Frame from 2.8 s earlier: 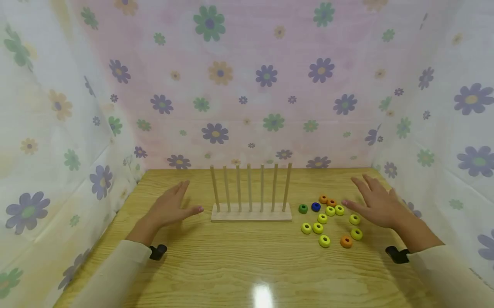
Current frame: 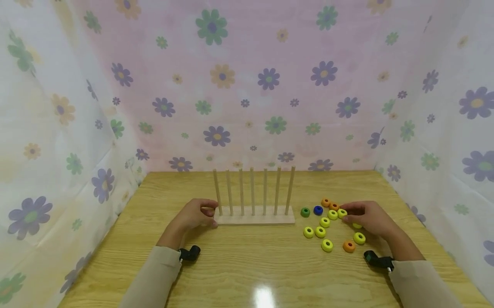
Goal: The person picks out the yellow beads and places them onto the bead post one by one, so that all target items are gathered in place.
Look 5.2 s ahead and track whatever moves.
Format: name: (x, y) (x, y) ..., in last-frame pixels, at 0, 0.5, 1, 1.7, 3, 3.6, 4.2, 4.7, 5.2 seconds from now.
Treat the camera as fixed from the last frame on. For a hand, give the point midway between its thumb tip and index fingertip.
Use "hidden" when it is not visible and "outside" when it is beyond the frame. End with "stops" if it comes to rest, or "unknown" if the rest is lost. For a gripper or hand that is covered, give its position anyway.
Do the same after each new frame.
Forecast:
yellow bead: (342, 214) (343, 213) (342, 208) (332, 196) (318, 177) (309, 171) (301, 165) (291, 162) (277, 162)
right hand: (346, 213) (346, 212) (347, 208) (337, 196) (323, 178) (313, 173) (305, 166) (295, 163) (281, 164)

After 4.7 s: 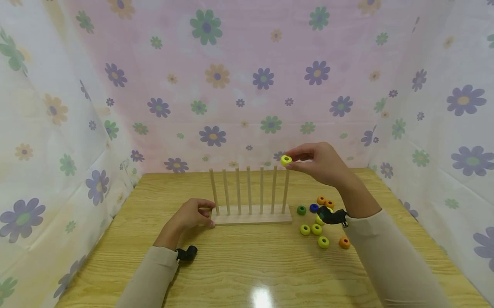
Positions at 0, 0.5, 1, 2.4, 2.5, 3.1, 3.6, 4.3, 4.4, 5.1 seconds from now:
yellow bead: (286, 160) (273, 161) (261, 162) (224, 163) (224, 163) (214, 166) stops
right hand: (290, 162) (277, 163) (264, 163) (228, 165) (227, 165) (218, 167) stops

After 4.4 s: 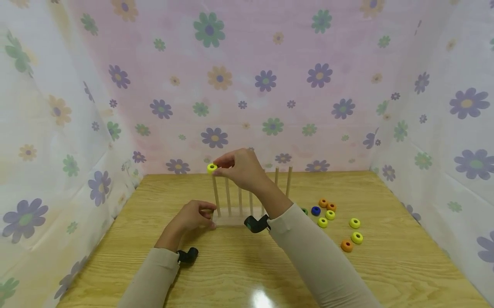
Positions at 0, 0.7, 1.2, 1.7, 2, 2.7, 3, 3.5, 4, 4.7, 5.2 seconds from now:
yellow bead: (211, 169) (212, 169) (212, 169) (219, 216) stops
right hand: (216, 170) (217, 171) (217, 171) (218, 170) (218, 171) (225, 171) (230, 174) (247, 179) (263, 185) (289, 189) (306, 188)

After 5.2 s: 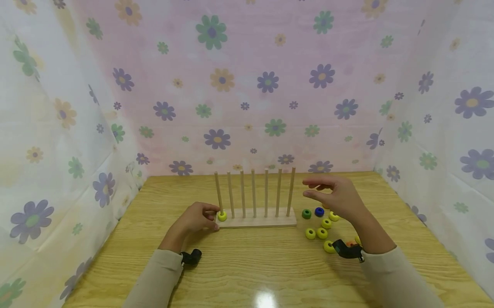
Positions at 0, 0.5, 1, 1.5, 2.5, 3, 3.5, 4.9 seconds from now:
right hand: (309, 189) (327, 192) (340, 198) (353, 205) (363, 218) stops

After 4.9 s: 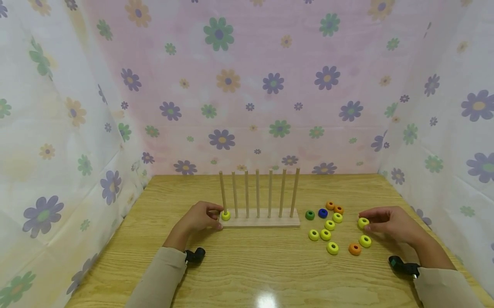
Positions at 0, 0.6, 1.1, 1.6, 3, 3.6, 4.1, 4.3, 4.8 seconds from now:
yellow bead: (364, 223) (358, 214) (350, 206) (342, 199) (324, 177) (309, 166) (293, 163) (286, 163) (271, 162)
right hand: (367, 222) (362, 213) (355, 206) (347, 200) (329, 178) (314, 167) (298, 165) (291, 165) (275, 163)

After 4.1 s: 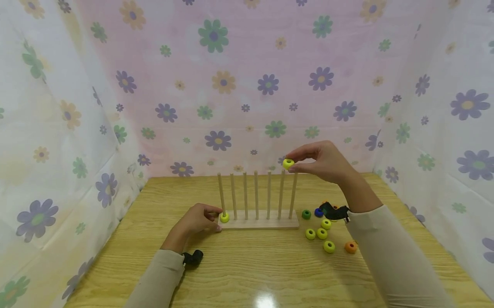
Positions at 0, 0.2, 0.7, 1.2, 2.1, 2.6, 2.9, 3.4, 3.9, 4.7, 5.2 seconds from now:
yellow bead: (289, 163) (282, 163) (267, 162) (253, 162) (233, 167) (223, 170) (220, 171) stops
right hand: (293, 165) (286, 165) (271, 163) (258, 163) (237, 168) (228, 170) (224, 172) stops

